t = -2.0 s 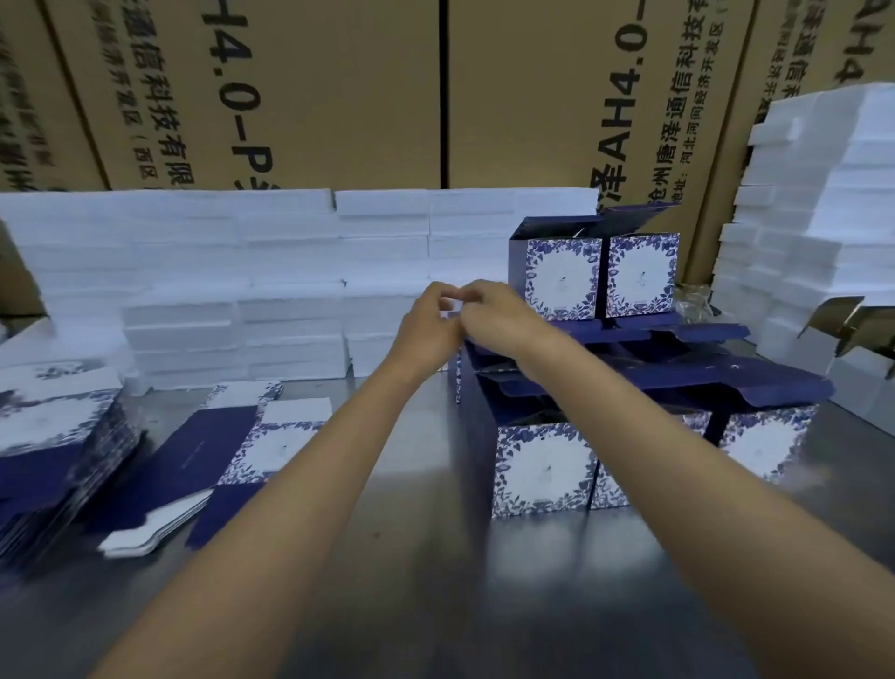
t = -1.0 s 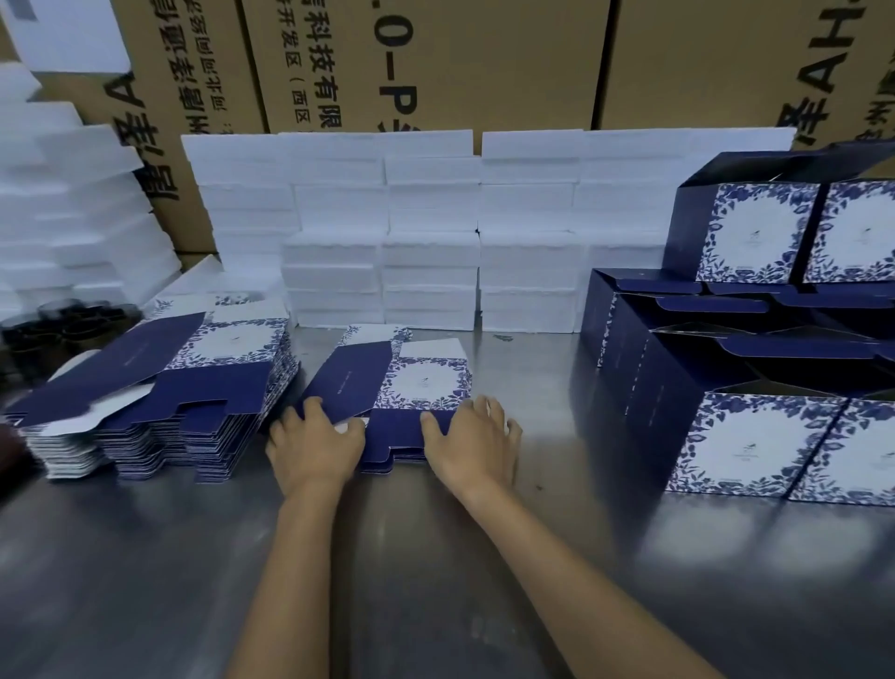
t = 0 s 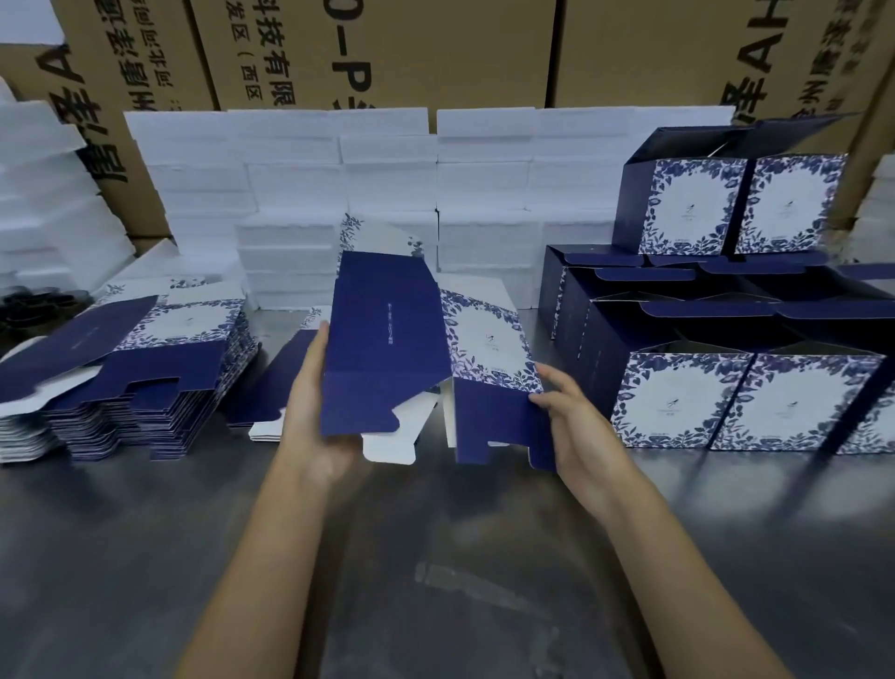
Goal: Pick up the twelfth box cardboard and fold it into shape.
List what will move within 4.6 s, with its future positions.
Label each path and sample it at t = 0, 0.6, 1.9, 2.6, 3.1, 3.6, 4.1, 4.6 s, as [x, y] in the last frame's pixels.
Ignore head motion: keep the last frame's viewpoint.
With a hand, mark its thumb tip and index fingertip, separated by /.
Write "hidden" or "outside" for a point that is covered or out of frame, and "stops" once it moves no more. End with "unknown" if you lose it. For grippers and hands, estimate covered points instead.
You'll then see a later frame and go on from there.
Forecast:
navy floral cardboard box: [434, 350] [462, 359] [457, 386] [501, 377] [492, 381] [484, 381] [472, 385] [471, 387]
left hand: [335, 327]/[376, 334] [435, 372]/[371, 331] [372, 345]/[388, 365] [481, 424]/[481, 343] [483, 379]/[457, 333] [487, 375]/[454, 340] [450, 387]/[461, 340] [447, 385]/[459, 342]
right hand: [529, 397]/[519, 365] [548, 366]/[520, 370] [541, 376]/[523, 377] [573, 366]/[567, 370] [560, 378]/[514, 348] [486, 394]/[514, 352] [483, 410]/[515, 378] [501, 434]/[537, 457]

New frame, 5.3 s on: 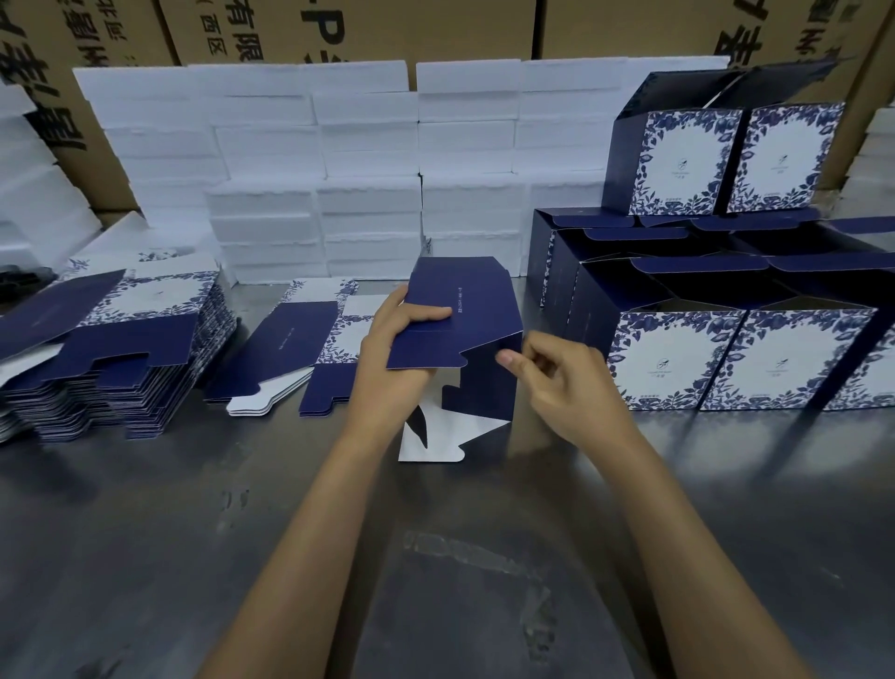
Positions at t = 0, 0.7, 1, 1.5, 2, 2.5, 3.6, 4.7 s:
navy floral cardboard box: [459, 353] [474, 354] [480, 357] [479, 358] [482, 359] [481, 358] [481, 350] [484, 358]
left hand: [442, 353]/[449, 312] [486, 414]/[448, 285] [473, 352]/[462, 293] [474, 344]/[474, 326] [465, 343]/[470, 323] [459, 341]/[466, 320] [448, 413]/[454, 441] [468, 342]/[473, 324]
right hand: [498, 352]/[538, 379] [489, 349]/[495, 308] [493, 348]/[494, 319] [484, 340]/[485, 327] [496, 342]/[495, 323] [511, 342]/[505, 321] [494, 350]/[494, 315] [499, 346]/[502, 325]

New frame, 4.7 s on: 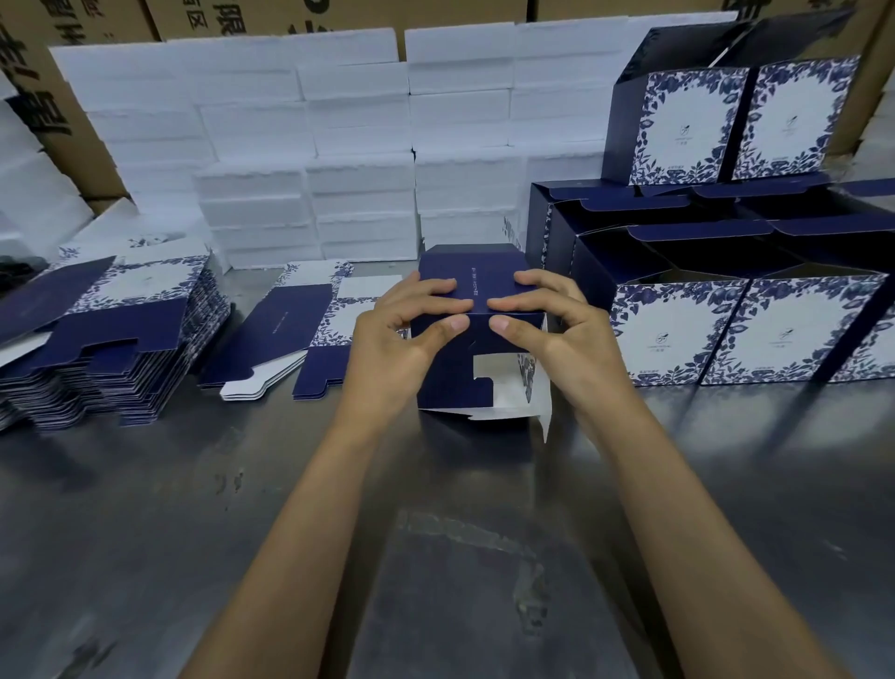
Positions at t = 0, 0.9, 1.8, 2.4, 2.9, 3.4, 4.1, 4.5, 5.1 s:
navy floral cardboard box: [475, 336] [484, 325] [471, 317] [485, 321] [492, 323] [471, 318] [458, 331] [472, 331] [484, 334]
left hand: [459, 320]/[463, 301] [488, 368]/[476, 332] [467, 361]/[427, 269] [471, 373]/[448, 280] [477, 374]/[455, 280] [419, 280]/[401, 273] [376, 265]/[408, 297] [421, 298]/[404, 330] [431, 290]/[399, 311]
right hand: [491, 323]/[493, 300] [514, 315]/[508, 286] [473, 357]/[506, 301] [477, 336]/[518, 302] [487, 326]/[533, 303] [519, 281]/[502, 298] [526, 275]/[509, 293] [494, 310]/[496, 288] [508, 308]/[521, 253]

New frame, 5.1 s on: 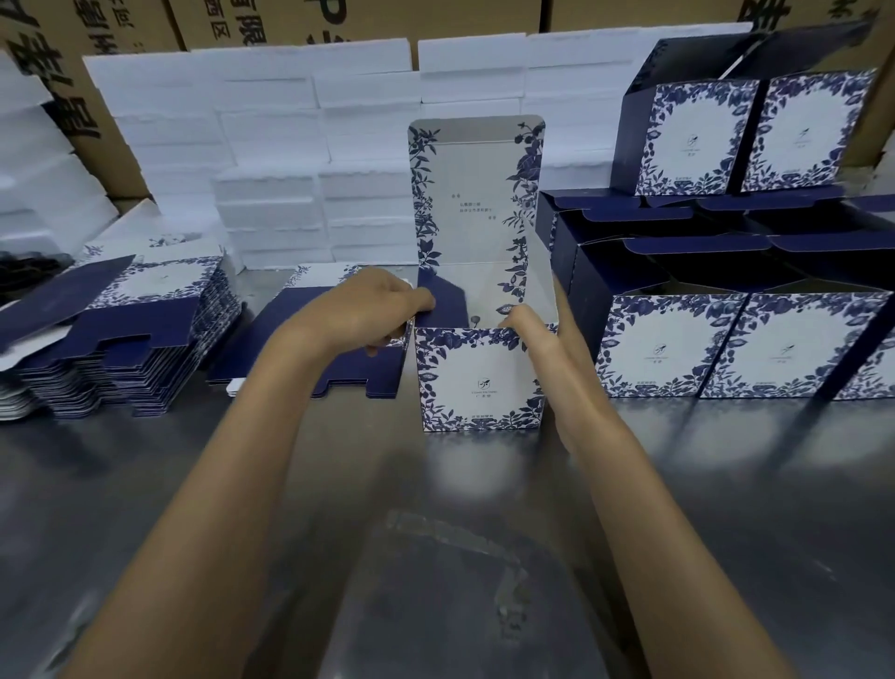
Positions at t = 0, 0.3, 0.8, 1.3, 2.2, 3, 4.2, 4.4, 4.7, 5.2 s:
navy floral cardboard box: [480, 340] [479, 341] [477, 340] [474, 345] [468, 357] [468, 366] [484, 373] stops
left hand: [430, 296]/[397, 315] [424, 292]/[405, 302] [425, 258]/[408, 284] [430, 285]/[413, 286] [419, 308]/[407, 288] [418, 314]/[406, 290] [414, 286]/[430, 280] [420, 302]/[428, 279] [459, 272]/[457, 278] [461, 277]/[465, 285]
right hand: [502, 316]/[519, 262] [504, 316]/[522, 255] [509, 314]/[520, 258] [537, 255]/[506, 255] [501, 305]/[546, 321] [510, 288]/[545, 305] [543, 297]/[525, 281] [523, 302]/[523, 291] [490, 275]/[488, 291] [468, 269]/[482, 296]

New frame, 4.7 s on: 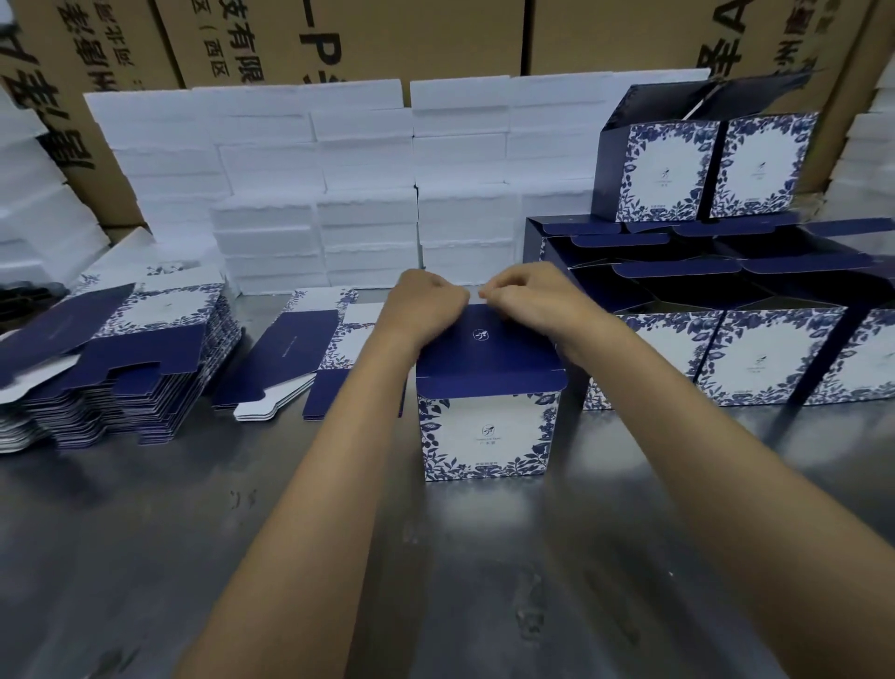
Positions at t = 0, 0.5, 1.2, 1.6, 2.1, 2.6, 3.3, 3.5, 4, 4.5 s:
navy floral cardboard box: [489, 392] [490, 393] [490, 394] [492, 394] [491, 394] [485, 395] [491, 380] [493, 379] [502, 369] [499, 335]
left hand: [462, 296]/[461, 302] [463, 300]/[467, 308] [441, 309]/[451, 317] [429, 302]/[436, 327] [462, 295]/[461, 292] [468, 347]/[472, 350] [470, 362]/[479, 342] [464, 362]/[475, 341] [460, 355]/[454, 312] [475, 391]/[432, 328]
right hand: [490, 298]/[488, 313] [470, 292]/[483, 318] [498, 302]/[512, 309] [517, 304]/[527, 306] [486, 294]/[500, 305] [486, 358]/[485, 350] [506, 363]/[506, 342] [516, 362]/[510, 339] [536, 348]/[535, 315] [536, 362]/[543, 352]

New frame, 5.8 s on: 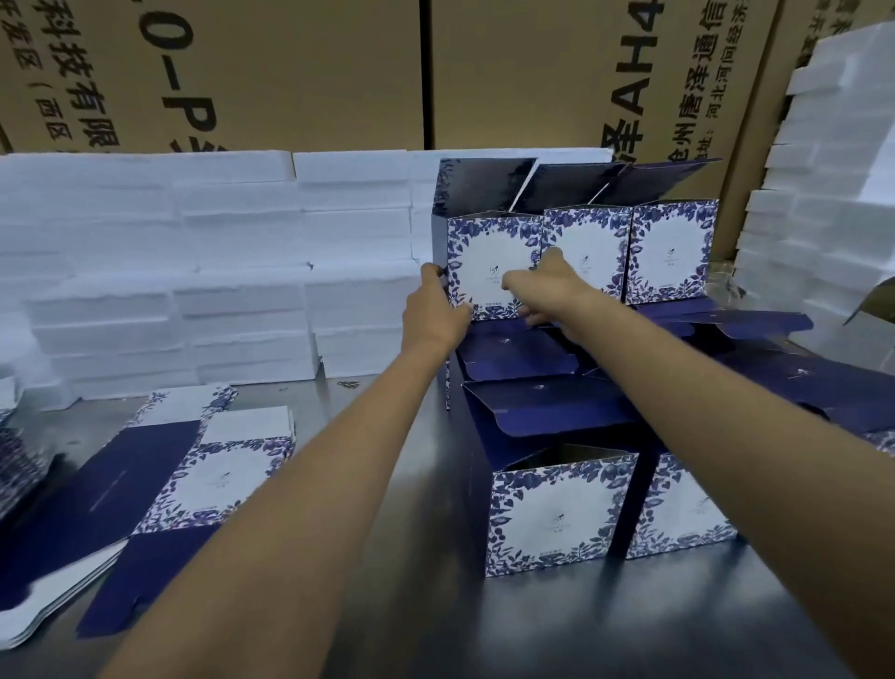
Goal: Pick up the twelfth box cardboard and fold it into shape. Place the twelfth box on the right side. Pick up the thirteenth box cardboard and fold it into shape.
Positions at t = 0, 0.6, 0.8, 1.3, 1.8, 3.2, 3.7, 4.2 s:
navy floral cardboard box: [175, 483] [175, 483] [175, 483] [175, 483] [199, 488] [296, 445] [289, 441] [281, 453]
left hand: [467, 306]/[443, 276] [350, 363]/[356, 338] [241, 468]/[235, 437] [184, 532]/[141, 512] [182, 531]/[180, 522] [200, 572]/[146, 441] [183, 512]/[163, 458] [183, 510]/[127, 436]
right hand: [507, 282]/[540, 264] [390, 303]/[385, 290] [318, 445]/[319, 450] [207, 563]/[276, 501] [242, 531]/[251, 507] [394, 534]/[401, 457] [376, 542]/[385, 470] [376, 539]/[355, 489]

